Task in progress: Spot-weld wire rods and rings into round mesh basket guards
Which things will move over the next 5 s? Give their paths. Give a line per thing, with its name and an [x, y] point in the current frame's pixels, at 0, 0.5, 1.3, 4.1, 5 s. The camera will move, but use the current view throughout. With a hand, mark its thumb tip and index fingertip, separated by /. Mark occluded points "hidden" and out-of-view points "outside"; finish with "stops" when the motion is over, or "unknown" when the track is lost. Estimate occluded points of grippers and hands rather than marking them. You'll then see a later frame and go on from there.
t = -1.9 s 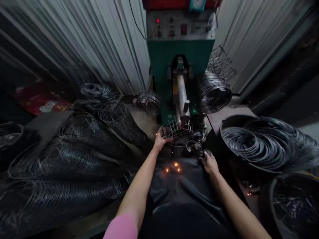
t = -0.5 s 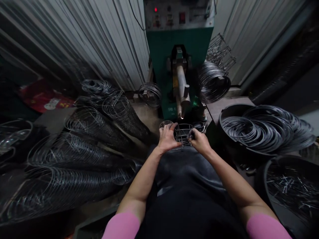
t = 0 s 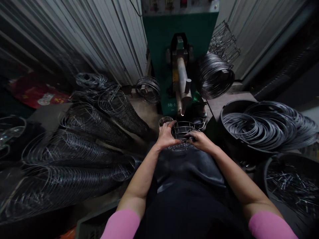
round wire mesh basket: [180, 135] [180, 129] [181, 127] [179, 137] [183, 138]
left hand: [180, 141]/[177, 121] [179, 136]/[175, 117] [179, 131]/[179, 118] [174, 142]/[167, 128] [182, 145]/[180, 129]
right hand: [187, 141]/[183, 137] [185, 134]/[181, 132] [185, 129]/[182, 128] [193, 161]/[191, 153] [187, 146]/[180, 143]

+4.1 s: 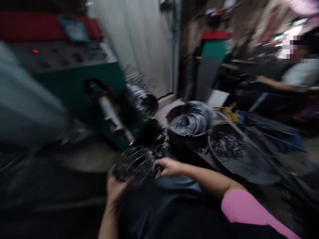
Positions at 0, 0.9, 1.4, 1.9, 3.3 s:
round wire mesh basket: [136, 165] [140, 163] [140, 161] [141, 152] [134, 148]
left hand: [134, 173]/[120, 164] [142, 171]/[133, 156] unknown
right hand: [158, 179]/[153, 172] [147, 168]/[140, 170] [146, 168]/[143, 166] [146, 159]/[144, 159] [158, 150]/[158, 150]

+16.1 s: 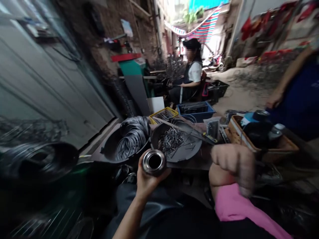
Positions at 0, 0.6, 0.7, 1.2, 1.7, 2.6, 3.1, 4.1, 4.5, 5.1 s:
black steel thermos bottle: [154, 165] [161, 159] [162, 158] [179, 155] [177, 162] [169, 170] [166, 170] [168, 172] [166, 177] [168, 172]
black thermos lid: hidden [261, 112] [261, 112] [263, 123] [204, 143] [175, 159] [170, 160] [171, 162] [171, 167] [171, 160]
left hand: [169, 167]/[151, 151] [174, 164]/[158, 149] [175, 163]/[159, 148] [191, 163]/[174, 145] [187, 174]/[171, 152] [177, 183]/[165, 160] [174, 185]/[164, 160] [175, 185]/[165, 161] [174, 194]/[167, 163] [175, 185]/[165, 162]
right hand: [230, 158]/[213, 156] [278, 105]/[282, 108] [282, 108]/[288, 111] [273, 117]/[258, 124] [208, 139]/[199, 133] [170, 174]/[164, 154] [170, 173]/[153, 159] [171, 174]/[158, 160] [175, 175]/[157, 167] [167, 174]/[165, 158]

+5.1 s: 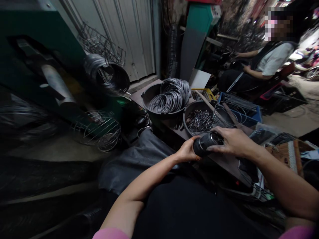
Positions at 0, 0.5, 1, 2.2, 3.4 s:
black thermos lid: [214, 139] [211, 136] [209, 136] stops
left hand: [202, 160]/[202, 137] [200, 155]/[197, 134] stops
right hand: [209, 148]/[209, 134] [207, 142]/[207, 131] [209, 145]/[206, 130] [207, 144]/[203, 128] [204, 142]/[205, 130]

